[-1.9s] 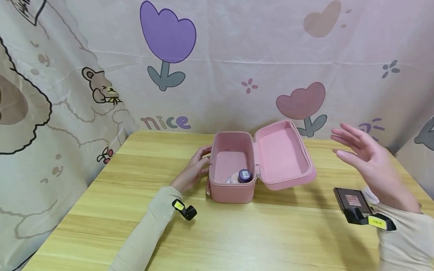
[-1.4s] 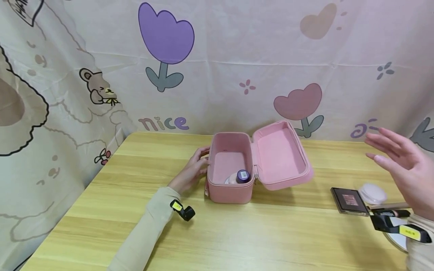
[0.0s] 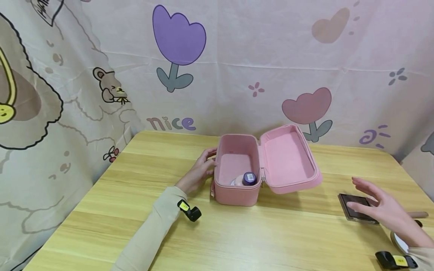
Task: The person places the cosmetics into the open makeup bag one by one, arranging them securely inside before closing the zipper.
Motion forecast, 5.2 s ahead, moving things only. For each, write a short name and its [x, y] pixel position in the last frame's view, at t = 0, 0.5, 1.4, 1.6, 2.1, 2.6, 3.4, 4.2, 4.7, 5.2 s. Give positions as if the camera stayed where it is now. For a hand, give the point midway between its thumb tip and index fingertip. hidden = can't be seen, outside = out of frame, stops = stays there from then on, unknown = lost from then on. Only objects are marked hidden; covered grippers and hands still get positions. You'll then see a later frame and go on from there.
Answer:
dark eyeshadow palette: [357, 208] [355, 207] [351, 204] [349, 203] [344, 202] [340, 199] [343, 187] [354, 180] [360, 175] [352, 178]
right hand: [351, 190] [347, 202] [350, 201] [347, 200] [342, 202] [341, 200] [342, 188] [353, 180] [364, 175] [356, 178]

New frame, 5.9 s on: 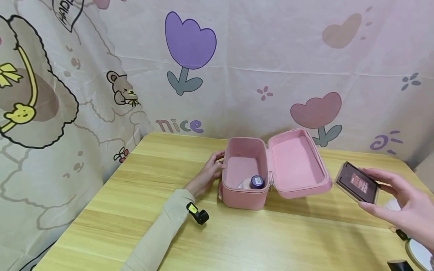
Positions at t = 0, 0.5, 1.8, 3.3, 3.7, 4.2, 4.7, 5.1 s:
dark eyeshadow palette: [357, 184] [346, 177] [318, 171] [292, 152] [283, 146] [273, 138] [267, 130] [266, 126]
right hand: [361, 186] [348, 179] [320, 175] [292, 156] [282, 149] [271, 141] [265, 133] [263, 128]

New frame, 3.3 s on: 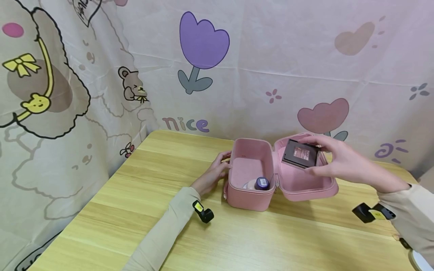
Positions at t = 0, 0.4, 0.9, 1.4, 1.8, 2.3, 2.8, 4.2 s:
dark eyeshadow palette: [300, 154] [292, 148] [282, 140] [276, 132] [275, 128] [266, 137] [259, 146] [252, 168]
right hand: [300, 158] [291, 151] [280, 143] [274, 134] [272, 130] [264, 139] [257, 147] [255, 153]

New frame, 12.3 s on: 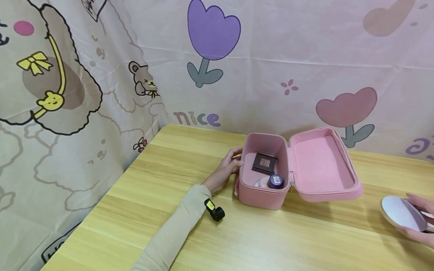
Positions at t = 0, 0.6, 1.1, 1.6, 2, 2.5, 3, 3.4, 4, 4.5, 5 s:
round compact mirror: [403, 215] [392, 204] [381, 207] [370, 219] [360, 227] [333, 237] [306, 229] [286, 226] [278, 223] [278, 205] [278, 177]
right hand: [403, 209] [395, 205] [378, 209] [366, 224] [356, 232] [331, 245] [302, 236] [282, 233] [274, 228] [275, 208] [275, 181]

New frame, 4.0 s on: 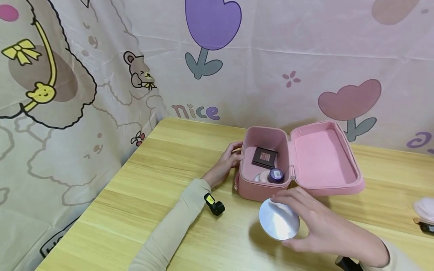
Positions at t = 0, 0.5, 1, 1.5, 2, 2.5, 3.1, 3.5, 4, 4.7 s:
round compact mirror: [279, 219] [279, 201] [279, 173] [275, 155] [272, 133] [269, 132] [271, 136] [274, 137] [268, 160] [268, 160]
right hand: [275, 225] [276, 205] [276, 177] [272, 157] [269, 133] [265, 132] [267, 136] [269, 138] [268, 137] [267, 135]

